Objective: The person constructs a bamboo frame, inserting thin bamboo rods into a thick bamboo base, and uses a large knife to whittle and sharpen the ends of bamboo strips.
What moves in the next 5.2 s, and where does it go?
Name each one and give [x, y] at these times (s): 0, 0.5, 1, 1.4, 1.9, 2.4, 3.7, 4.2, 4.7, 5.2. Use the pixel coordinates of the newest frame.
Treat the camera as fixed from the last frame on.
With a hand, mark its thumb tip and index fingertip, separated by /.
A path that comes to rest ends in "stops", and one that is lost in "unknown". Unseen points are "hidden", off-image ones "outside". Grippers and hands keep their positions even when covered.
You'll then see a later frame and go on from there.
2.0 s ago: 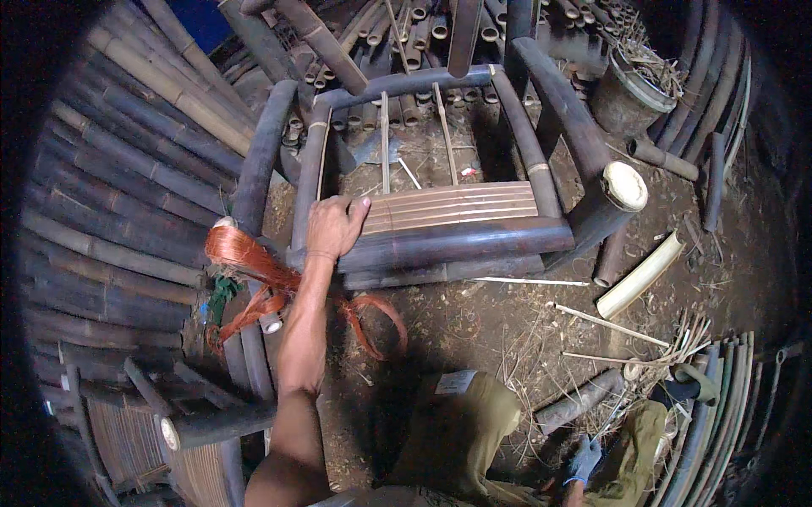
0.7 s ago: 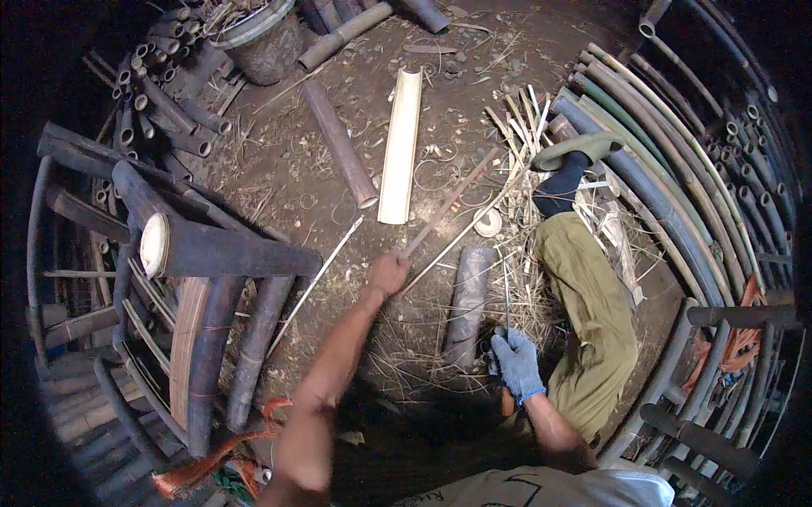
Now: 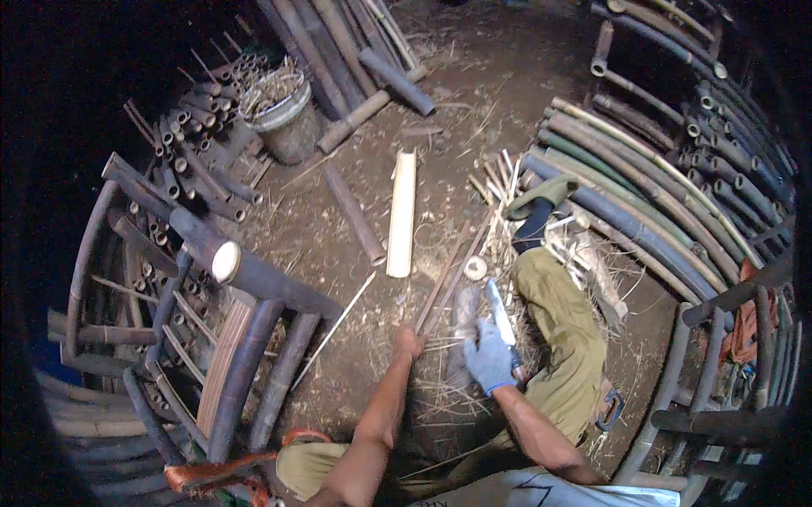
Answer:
flat brown bamboo strip: [440, 281] [440, 274] [391, 261] [373, 299] [372, 336] [371, 358] [325, 322] [312, 323] [294, 316] [332, 302]
flat brown bamboo strip: [458, 275] [450, 277] [414, 281] [390, 319] [385, 341] [382, 359] [336, 323] [325, 322] [309, 310] [341, 297]
left hand: [425, 336]/[414, 329] [438, 336]/[432, 335] [405, 394]/[409, 382] [412, 439]/[420, 427] [409, 447]/[422, 442] [411, 452]/[423, 447] [325, 399]/[363, 380] [306, 407]/[365, 390] [344, 433]/[349, 410] [377, 425]/[350, 394]
right hand: [471, 341]/[483, 325] [467, 315]/[473, 314] [413, 307]/[391, 312] [394, 370]/[368, 369] [392, 389]/[366, 386] [373, 395]/[365, 395] [305, 316]/[300, 311] [293, 324]/[289, 323] [293, 372]/[293, 362] [344, 339]/[330, 350]

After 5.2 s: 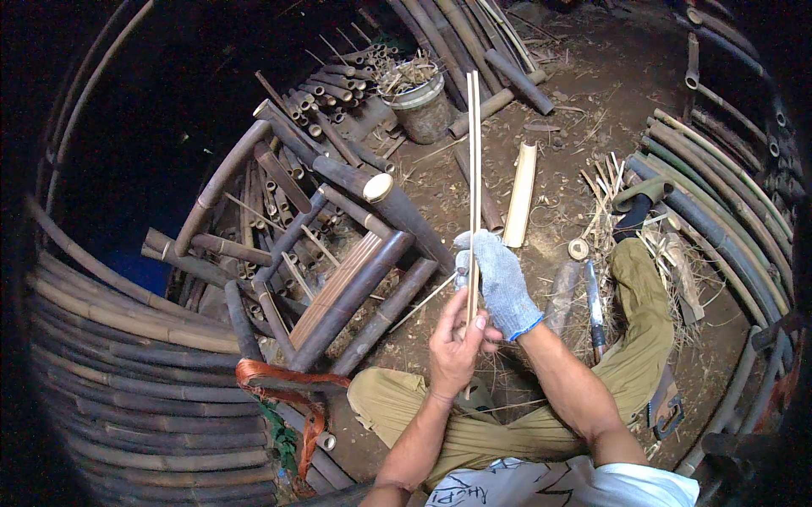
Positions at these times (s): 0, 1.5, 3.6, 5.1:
large knife with wooden handle: [595, 307] [595, 307] [608, 297] [492, 313]
flat brown bamboo strip: [472, 209] [484, 276] [481, 291] [477, 281]
flat brown bamboo strip: [478, 209] [490, 278] [510, 253] [510, 253]
left hand: [481, 320]/[466, 291] [493, 334]/[487, 319] [491, 329]/[501, 321] [476, 355]/[479, 360]
right hand: [477, 236]/[461, 247] [487, 252]/[462, 265] [602, 327]/[608, 326] [512, 320]/[535, 308]

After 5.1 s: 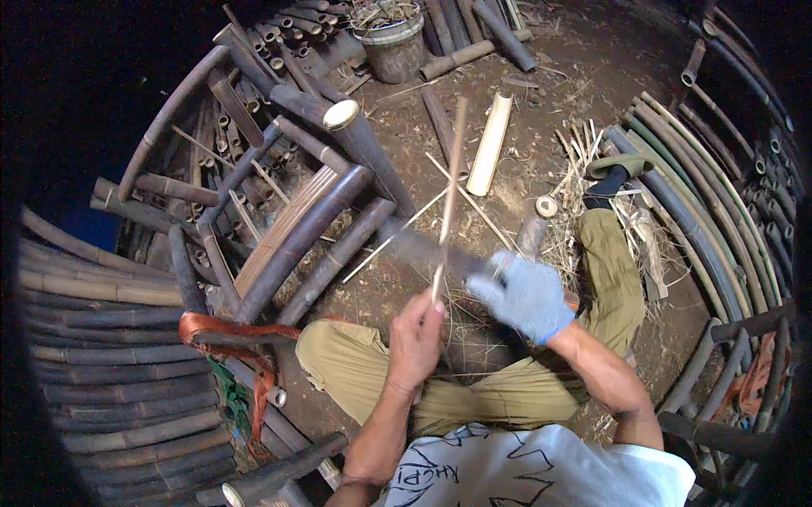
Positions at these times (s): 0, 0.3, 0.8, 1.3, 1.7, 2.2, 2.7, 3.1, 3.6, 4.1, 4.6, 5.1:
large knife with wooden handle: [459, 262] [533, 177] [468, 273] [531, 154] [457, 250] [530, 150] [453, 263] [520, 157] [571, 135] [511, 211] [451, 276] [549, 149]
flat brown bamboo strip: [447, 226] [477, 278] [459, 218] [484, 265] [456, 231] [483, 286] [467, 233] [489, 273] [482, 277] [453, 302] [453, 243] [468, 291]
left hand: [443, 309]/[445, 314] [446, 377]/[448, 361] [451, 278]/[456, 255] [448, 363]/[451, 336] [430, 287]/[456, 276] [439, 358]/[458, 334] [456, 288]/[461, 264] [461, 352]/[464, 322] [439, 366]/[445, 338] [468, 285]/[453, 260] [440, 305]/[443, 291] [428, 381]/[435, 364]
right hand: [484, 272]/[507, 261] [553, 187]/[568, 200] [481, 294]/[501, 283] [541, 183]/[549, 201] [486, 274]/[505, 259] [542, 182]/[555, 184] [477, 287]/[497, 271] [535, 193]/[547, 198] [556, 176]/[559, 175] [486, 221]/[486, 240] [468, 288]/[496, 272] [549, 179]/[563, 191]

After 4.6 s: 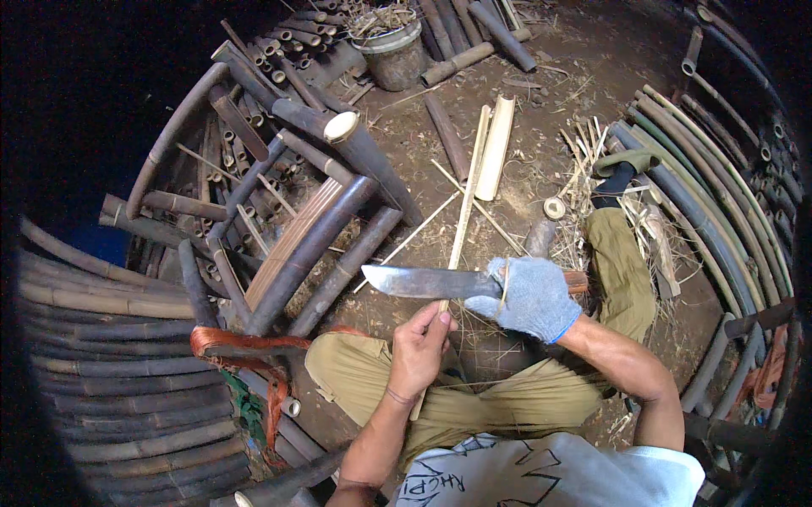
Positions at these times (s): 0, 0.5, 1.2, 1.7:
large knife with wooden handle: [457, 284] [551, 149] [510, 226] [469, 292]
flat brown bamboo strip: [457, 251] [474, 298] [497, 290] [459, 238]
left hand: [446, 314]/[449, 300] [436, 390]/[443, 373] [445, 389]/[461, 378] [451, 299]/[463, 315]
right hand: [474, 296]/[502, 279] [553, 180]/[568, 192] [562, 177]/[570, 180] [489, 309]/[509, 295]

